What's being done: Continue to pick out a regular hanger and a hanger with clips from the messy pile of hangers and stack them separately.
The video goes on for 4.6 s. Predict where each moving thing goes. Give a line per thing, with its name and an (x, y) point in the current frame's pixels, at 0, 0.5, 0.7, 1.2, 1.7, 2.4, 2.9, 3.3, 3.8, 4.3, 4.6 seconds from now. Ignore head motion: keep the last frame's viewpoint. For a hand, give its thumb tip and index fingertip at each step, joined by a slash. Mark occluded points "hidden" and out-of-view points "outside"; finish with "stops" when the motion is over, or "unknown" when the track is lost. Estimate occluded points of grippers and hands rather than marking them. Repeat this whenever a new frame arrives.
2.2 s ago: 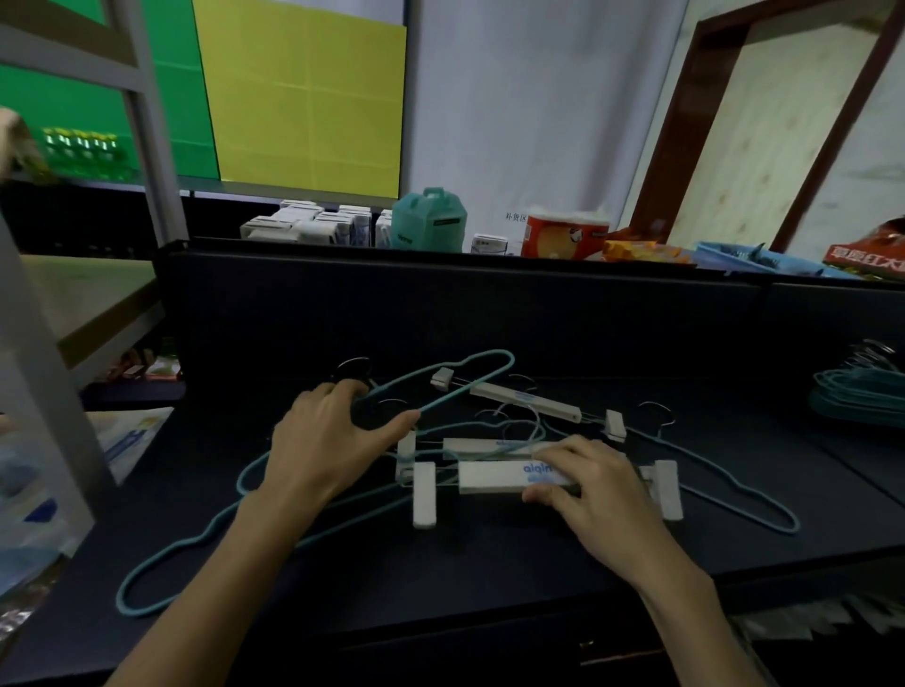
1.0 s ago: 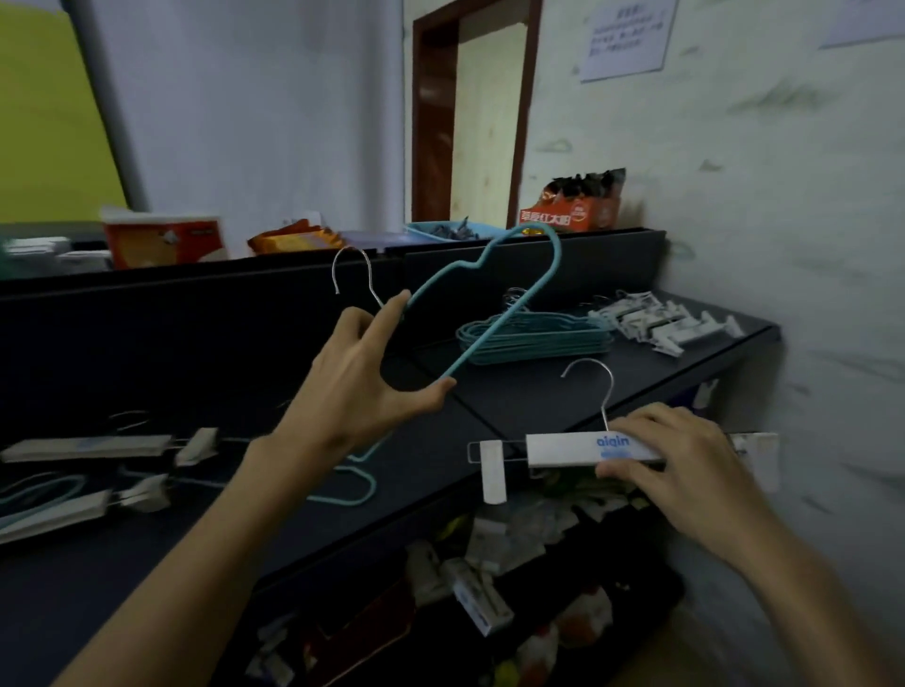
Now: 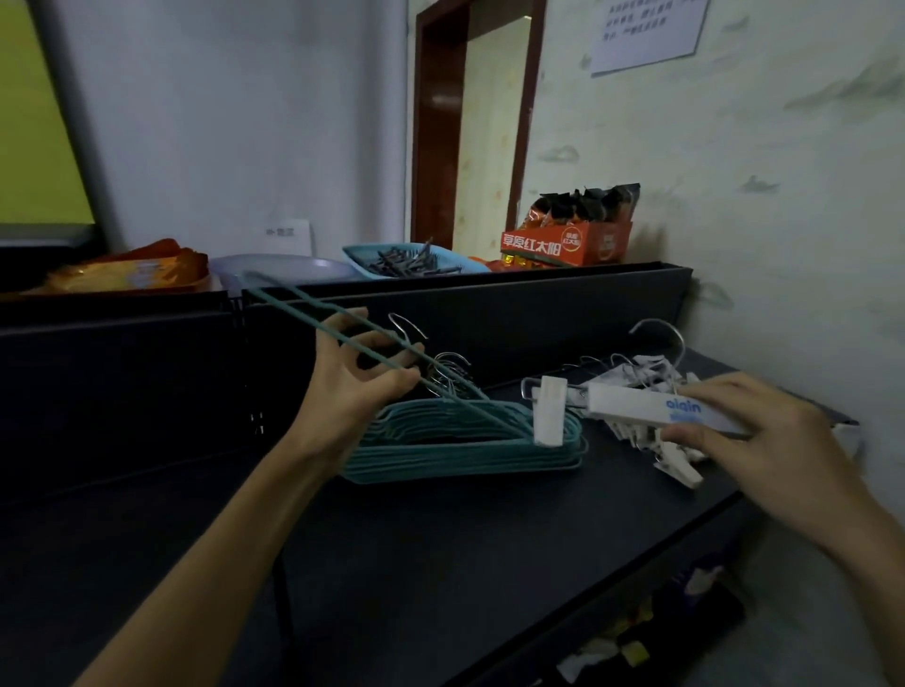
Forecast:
teal regular hanger: (396, 361) (434, 390) (438, 390) (442, 408) (432, 443) (446, 434) (453, 430) (460, 429) (460, 429) hidden hidden
white clip hanger: (679, 409) (663, 381) (653, 384) (614, 393) (606, 414) (621, 423) (650, 426) (715, 450) (849, 440) (711, 368) (686, 364)
left hand: (416, 379)/(376, 316) (460, 402)/(393, 355) (455, 392)/(395, 359) (353, 392)/(319, 358) (415, 387)/(383, 366) (446, 464)/(434, 383) (435, 460)/(441, 382) (503, 445)/(483, 367) (686, 433)/(666, 397) (640, 364)/(623, 338) (632, 360)/(617, 337)
right hand: (667, 434)/(665, 399) (675, 391)/(644, 370) (661, 398)/(636, 374) (603, 411)/(606, 380) (583, 431)/(598, 405) (609, 441)/(613, 403) (634, 441)/(644, 402) (714, 467)/(710, 425) (860, 457)/(850, 423) (709, 375)/(697, 359) (680, 370)/(666, 359)

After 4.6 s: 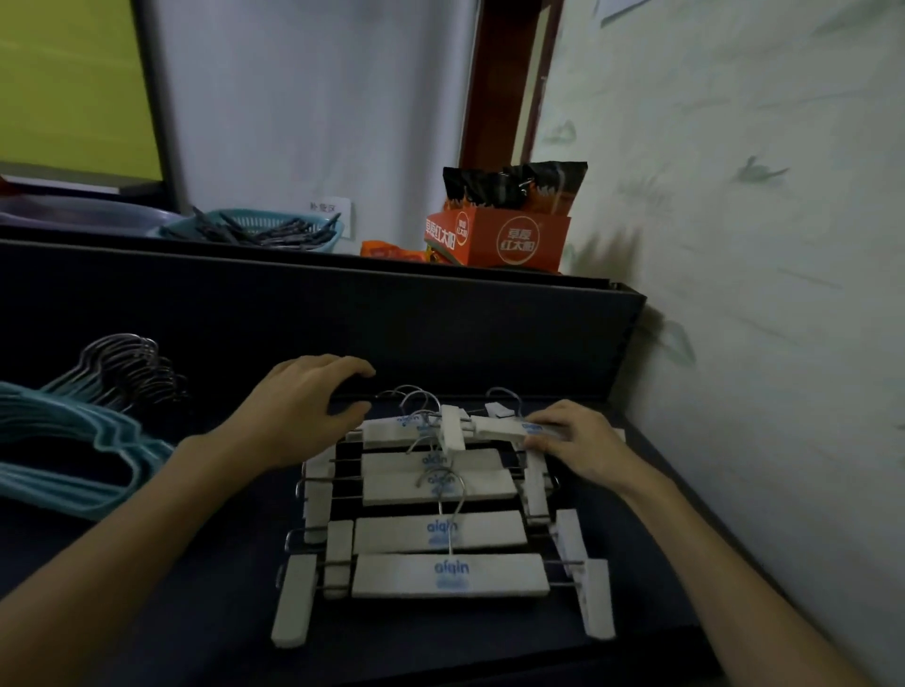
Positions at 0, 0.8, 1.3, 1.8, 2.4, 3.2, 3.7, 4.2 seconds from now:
white clip hanger: (526, 431) (550, 433) stops
left hand: (371, 402)/(376, 362) (138, 556)/(132, 473) unknown
right hand: (521, 438)/(521, 417) (313, 446)/(320, 353) outside unknown

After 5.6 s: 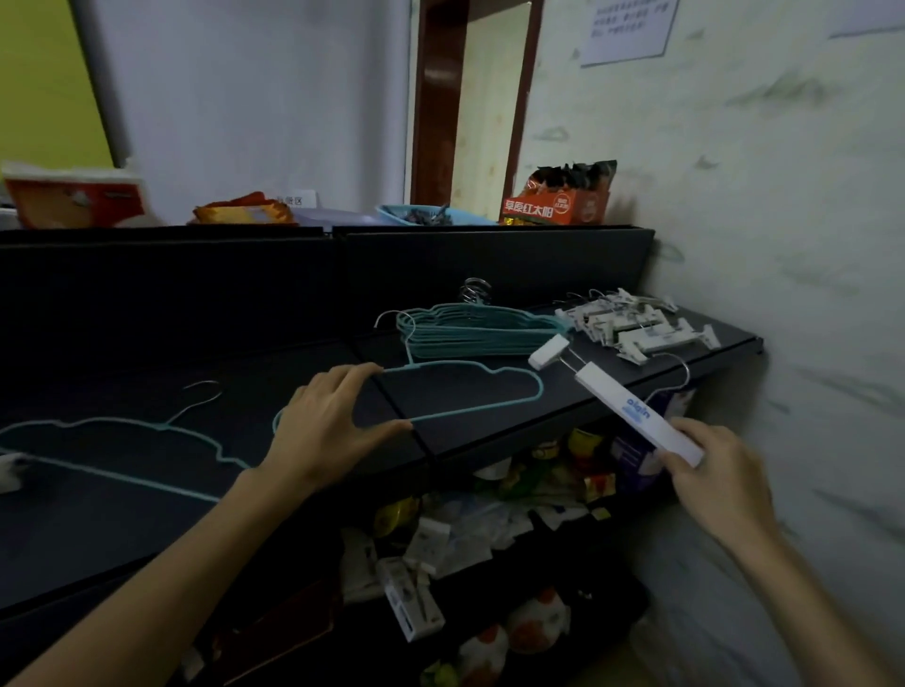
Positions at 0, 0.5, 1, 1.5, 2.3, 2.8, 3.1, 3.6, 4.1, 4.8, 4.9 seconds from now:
teal regular hanger: (413, 392) (476, 270) (463, 247) (483, 284) (481, 300) (483, 319) (487, 318) (479, 322) stops
white clip hanger: (639, 414) (640, 308) (623, 290) (615, 294) (590, 260) (563, 266) (568, 281) (673, 315) (641, 317) (634, 313) (633, 314)
left hand: (412, 424)/(382, 364) (480, 293)/(452, 242) (510, 252)/(460, 217) (534, 264)/(484, 256) (505, 294)/(467, 272) (450, 304)/(422, 275) (487, 303)/(469, 280) (562, 307)/(545, 292) (599, 300)/(568, 290) (609, 301)/(576, 290) (601, 303)/(567, 291)
right hand: (661, 459)/(668, 429) (650, 339)/(664, 319) (634, 314)/(640, 295) (631, 314)/(631, 297) (601, 282)/(607, 262) (573, 289)/(580, 270) (582, 302)/(585, 281) (693, 337)/(696, 315) (664, 323)/(653, 309) (652, 308)/(642, 287) (641, 298)/(632, 277)

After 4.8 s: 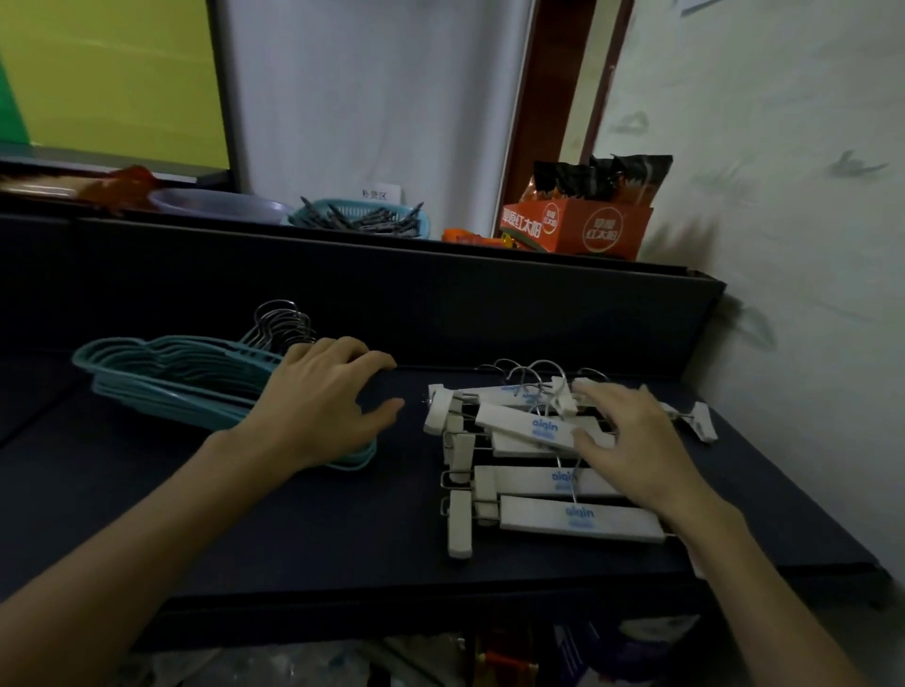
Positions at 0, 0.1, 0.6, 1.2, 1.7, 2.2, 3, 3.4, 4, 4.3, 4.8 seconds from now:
teal regular hanger: hidden hidden hidden outside outside outside outside outside outside outside (106, 312)
white clip hanger: hidden hidden hidden outside outside outside outside outside (147, 495) (314, 354) (395, 316)
left hand: (403, 404)/(388, 364) (378, 404)/(363, 363) outside outside outside outside outside outside outside (25, 300)/(49, 246) (92, 323)/(178, 288)
right hand: (573, 430)/(572, 384) (540, 407)/(546, 362) (190, 393)/(217, 336) outside outside outside outside outside (111, 586)/(159, 519) (299, 408)/(330, 361) (390, 344)/(411, 316)

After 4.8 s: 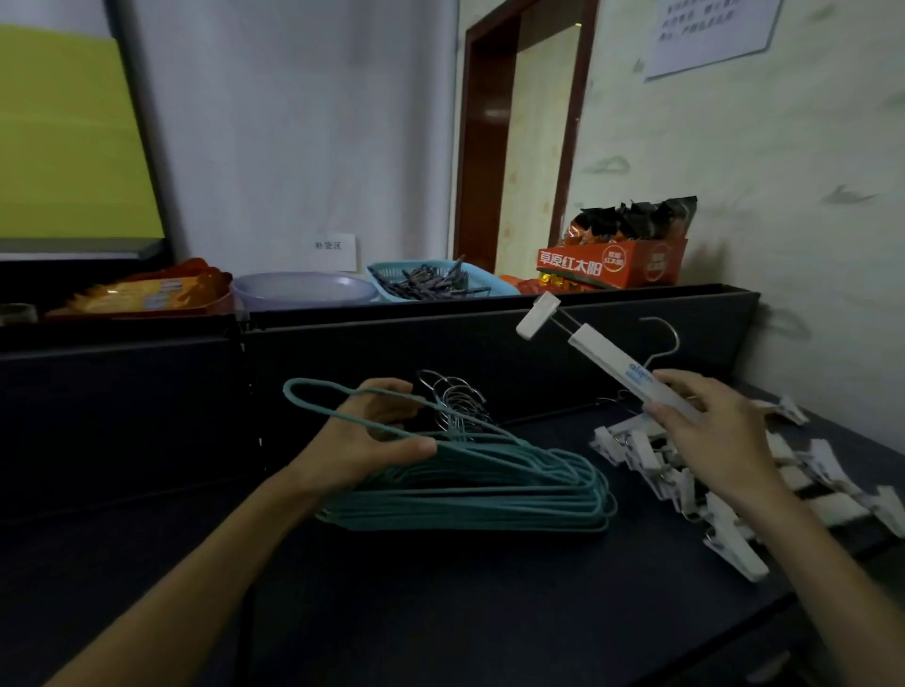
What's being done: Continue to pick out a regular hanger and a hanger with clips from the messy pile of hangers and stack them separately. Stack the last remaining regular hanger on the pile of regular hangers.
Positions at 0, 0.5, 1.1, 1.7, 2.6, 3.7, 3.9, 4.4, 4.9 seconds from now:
teal regular hanger: (438, 432) (405, 440) (401, 467) (455, 469) (483, 469) stops
white clip hanger: (638, 375) (594, 370) (597, 411) (735, 473) (747, 390) (743, 408) (743, 409) (758, 413) (758, 413)
left hand: (434, 447)/(414, 389) (342, 430)/(276, 366) (386, 507)/(365, 423) (480, 500)/(458, 427) (688, 433)/(637, 410) (685, 436)/(631, 416) (681, 440)/(625, 420) (576, 489)/(515, 458) outside
right hand: (648, 402)/(652, 373) (611, 394)/(609, 365) (609, 441)/(612, 405) (765, 514)/(765, 471) (792, 402)/(769, 385) (767, 416)/(745, 384) (758, 407)/(736, 376) (641, 414)/(614, 359) (240, 663)/(236, 530)

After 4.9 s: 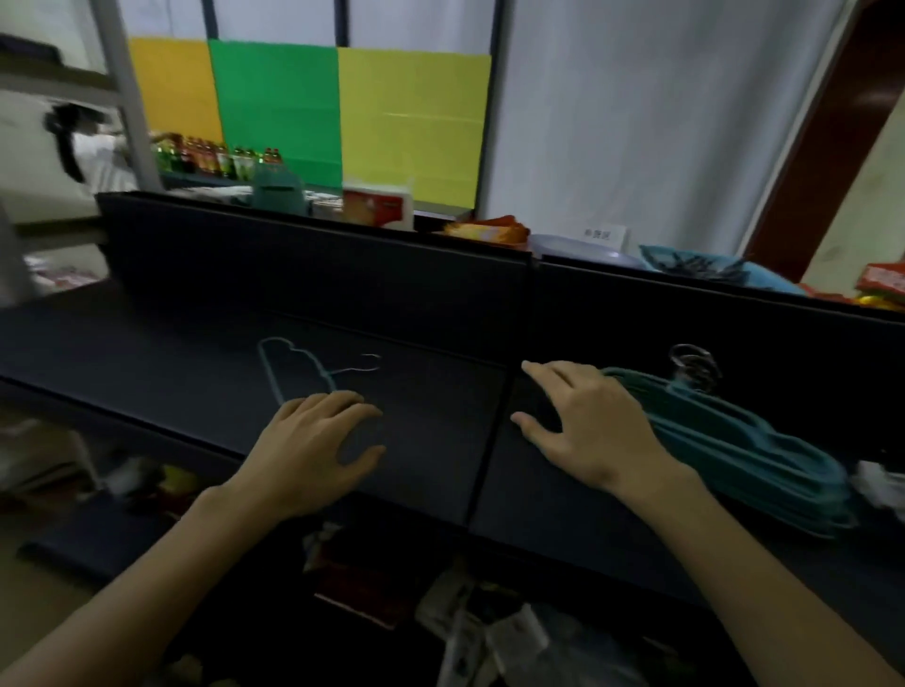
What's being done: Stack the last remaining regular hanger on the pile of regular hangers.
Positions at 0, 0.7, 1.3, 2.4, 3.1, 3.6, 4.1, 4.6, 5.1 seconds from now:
teal regular hanger: (300, 377) (311, 401) (309, 395) (523, 487) (665, 394) (750, 384) (831, 350) (711, 387) (678, 416)
left hand: (384, 448)/(379, 415) (263, 397)/(285, 352) (249, 383)/(304, 355) (482, 507)/(499, 434) (671, 401)/(646, 353) (768, 391)/(718, 349) (772, 378)/(733, 314) (536, 351)/(533, 328) (550, 344)/(552, 346)
right hand: (510, 411)/(522, 353) (340, 391)/(366, 355) (315, 392)/(356, 363) (668, 680)/(787, 655) (852, 468)/outside outside outside (610, 373)/(617, 315) (586, 397)/(596, 350)

